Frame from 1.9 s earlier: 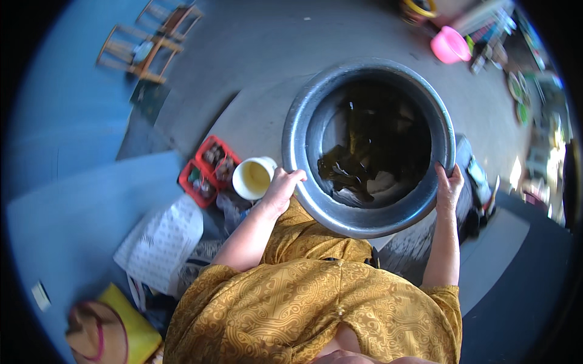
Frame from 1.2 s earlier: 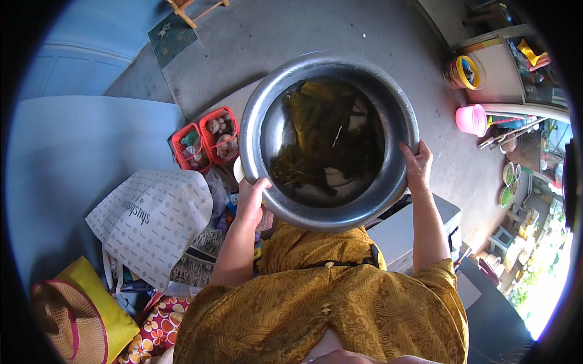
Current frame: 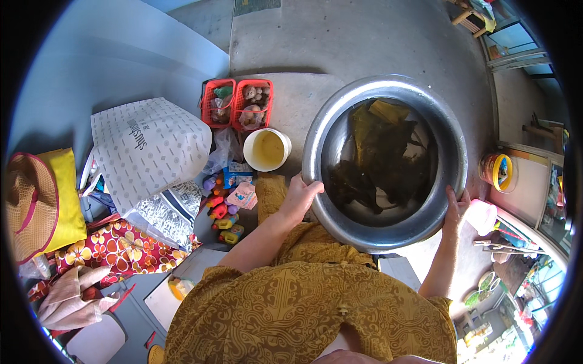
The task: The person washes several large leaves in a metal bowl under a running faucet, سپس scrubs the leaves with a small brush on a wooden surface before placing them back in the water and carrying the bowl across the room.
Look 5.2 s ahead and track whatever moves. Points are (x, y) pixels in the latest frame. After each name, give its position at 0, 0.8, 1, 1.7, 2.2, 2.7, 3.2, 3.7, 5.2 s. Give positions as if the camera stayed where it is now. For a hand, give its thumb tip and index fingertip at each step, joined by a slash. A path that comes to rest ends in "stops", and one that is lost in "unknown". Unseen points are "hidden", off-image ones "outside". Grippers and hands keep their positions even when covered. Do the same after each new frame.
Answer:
large metal bowl with leaves: (384, 162) (388, 166) (371, 163) (316, 135) (312, 132) (314, 132) (312, 128) (332, 125) (332, 125)
left hand: (322, 187)/(322, 183) (328, 183)/(330, 179) (313, 176)/(315, 168) (277, 147)/(277, 141) (277, 144)/(274, 137) (278, 145)/(264, 133) (286, 147)/(280, 135) (342, 130)/(349, 113) (427, 214)/(428, 203)
right hand: (450, 187)/(452, 185) (445, 193)/(448, 190) (424, 185)/(427, 187) (355, 141)/(358, 149) (348, 133)/(352, 138) (340, 148)/(356, 145) (345, 167)/(346, 164) (412, 214)/(419, 208) (358, 296)/(358, 295)

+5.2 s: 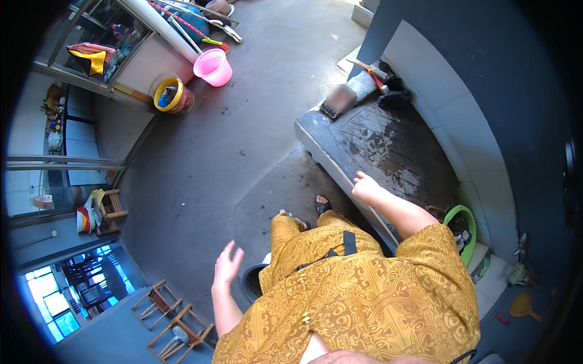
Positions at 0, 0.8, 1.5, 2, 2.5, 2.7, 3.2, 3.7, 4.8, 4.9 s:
left hand: (234, 250)/(231, 241) (200, 206)/(205, 209) (209, 199)/(212, 198) (193, 212)/(198, 214) (156, 96)/(175, 88) (136, 41)/(153, 31) (124, 10)/(135, 8) (130, 18)/(139, 10) (153, 18)/(160, 12) (155, 17)/(163, 11)
right hand: (355, 196)/(356, 192) (352, 128)/(350, 116) (371, 132)/(375, 119) (368, 118)/(377, 100) (357, 123)/(354, 114) (358, 121)/(351, 111) (373, 124)/(380, 109) (358, 126)/(349, 109) (348, 132)/(339, 119) (349, 133)/(340, 121)

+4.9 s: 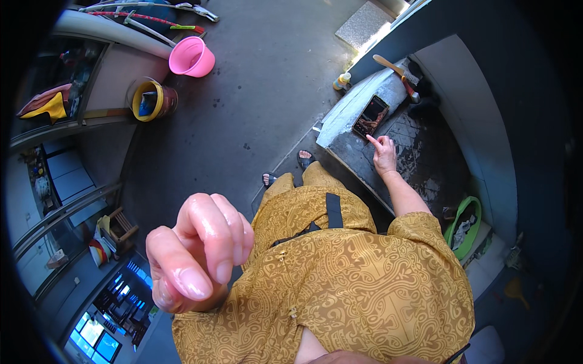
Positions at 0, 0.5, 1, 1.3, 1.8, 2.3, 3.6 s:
left hand: (178, 296)/(194, 298) (182, 291)/(188, 287) (153, 269)/(196, 265) (177, 242)/(215, 235) (132, 281)/(150, 303) (59, 226)/(55, 227) (37, 211)/(35, 212)
right hand: (378, 148)/(368, 136) (377, 143)/(369, 128) (381, 135)/(374, 120) (393, 124)/(396, 106) (342, 110)/(338, 92) (222, 100)/(214, 92) (75, 165)/(76, 166)

